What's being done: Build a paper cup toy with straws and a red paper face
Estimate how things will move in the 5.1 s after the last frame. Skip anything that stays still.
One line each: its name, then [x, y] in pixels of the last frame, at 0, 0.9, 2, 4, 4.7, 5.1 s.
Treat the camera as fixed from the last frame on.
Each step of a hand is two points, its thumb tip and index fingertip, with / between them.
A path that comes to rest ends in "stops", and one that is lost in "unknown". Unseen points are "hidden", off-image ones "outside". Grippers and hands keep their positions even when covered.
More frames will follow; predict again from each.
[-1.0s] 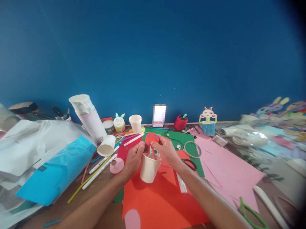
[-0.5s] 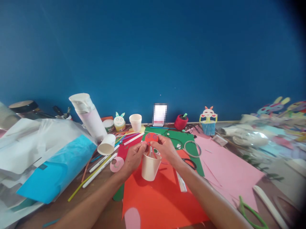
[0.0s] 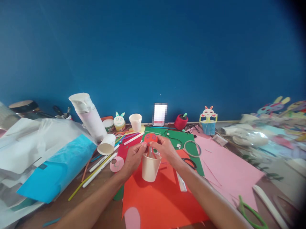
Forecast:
paper cup toy with straws and red face: [151, 163] [149, 165] [147, 163] [128, 143] stops
left hand: [147, 144]/[149, 150] [146, 145]/[148, 152] [143, 142]/[145, 150] [119, 129]/[122, 133] stops
right hand: [151, 142]/[148, 141] [150, 143]/[148, 143] [158, 133]/[155, 134] [148, 149]/[147, 150] [149, 146]/[149, 148] [148, 150]/[146, 151]

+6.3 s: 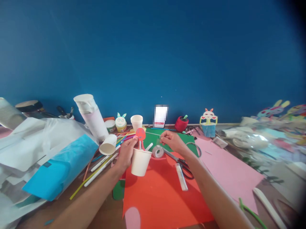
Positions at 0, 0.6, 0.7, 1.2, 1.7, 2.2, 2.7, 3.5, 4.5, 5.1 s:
paper cup toy with straws and red face: [141, 158] [139, 157] [139, 157] [139, 157] [139, 156] [139, 157] [143, 162] [144, 165] [147, 168] [149, 169]
small roll of clear tape: [158, 151] [158, 145] [156, 147] [156, 148] [159, 147] [161, 147] [166, 162] hidden hidden hidden
left hand: [138, 138]/[140, 142] [136, 137]/[139, 142] [136, 137]/[139, 142] [138, 137]/[140, 142] [137, 137]/[140, 142] [137, 137]/[140, 143] [143, 141]/[142, 150] [146, 144]/[144, 153] [149, 148]/[150, 155] [149, 148]/[147, 156]
right hand: [162, 139]/[162, 139] [161, 139]/[157, 138] [161, 142]/[156, 138] [161, 140]/[159, 140] [160, 139]/[160, 138] [164, 134]/[161, 135] [156, 143]/[151, 144] [153, 144]/[151, 144] stops

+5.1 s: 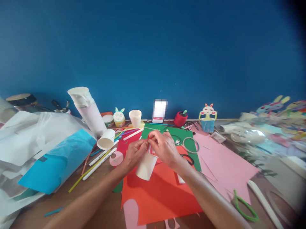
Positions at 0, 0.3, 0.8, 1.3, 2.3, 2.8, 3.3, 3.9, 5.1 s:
right hand: [150, 140]/[150, 139] [149, 140]/[149, 139] [150, 141]/[149, 140] [150, 140]/[150, 139] [151, 140]/[148, 138] [152, 140]/[148, 138] [151, 141]/[149, 139] [152, 141]/[148, 137] [153, 149]/[148, 133]

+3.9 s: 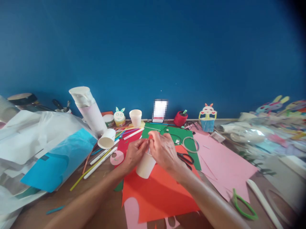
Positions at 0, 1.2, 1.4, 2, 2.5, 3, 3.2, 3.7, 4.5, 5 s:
paper cup toy with straws and red face: [146, 162] [144, 162] [144, 162] [144, 156] [139, 153] [138, 153] [138, 153] [137, 153] [136, 153] [140, 155]
small roll of clear tape: hidden hidden hidden [151, 143] [150, 143] [147, 140] [146, 139] [147, 139] [154, 139] hidden
left hand: [149, 142]/[146, 150] [148, 143]/[142, 150] [148, 142]/[142, 150] [143, 136]/[142, 143] [141, 132]/[142, 135] [141, 131]/[142, 132] [140, 131]/[142, 133] [140, 132]/[139, 138] [139, 133]/[139, 138] [141, 134]/[139, 140]
right hand: [153, 140]/[149, 137] [153, 148]/[149, 132] [153, 148]/[149, 131] [155, 139]/[152, 128] [151, 139]/[144, 134] [148, 140]/[147, 132] [147, 140]/[146, 132] [149, 143]/[144, 139] [153, 141]/[149, 141] [156, 140]/[151, 139]

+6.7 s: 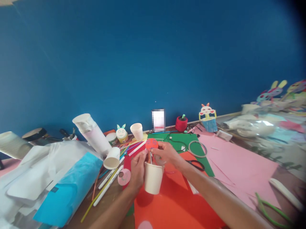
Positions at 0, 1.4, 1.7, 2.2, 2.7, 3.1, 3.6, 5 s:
left hand: [146, 152]/[150, 153] [144, 152]/[147, 154] [145, 152]/[149, 155] [147, 152]/[149, 156] [144, 150]/[146, 154] [144, 150]/[147, 154] [148, 153]/[148, 155] [146, 152]/[144, 157]
right hand: [152, 150]/[149, 148] [151, 151]/[148, 149] [151, 151]/[148, 149] [151, 151]/[149, 150] [152, 149]/[151, 148] [152, 149]/[152, 152] [152, 149]/[156, 153] [156, 152]/[154, 149]

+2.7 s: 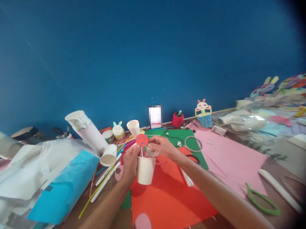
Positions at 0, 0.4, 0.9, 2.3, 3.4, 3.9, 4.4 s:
small roll of clear tape: [152, 151] [152, 153] [152, 152] hidden hidden [159, 144] [163, 147]
right hand: [148, 145]/[147, 144] [149, 145]/[148, 148] [149, 146]/[152, 150] [153, 148]/[150, 146] [158, 147]/[159, 148] [163, 144]/[161, 144] [168, 142]/[166, 144]

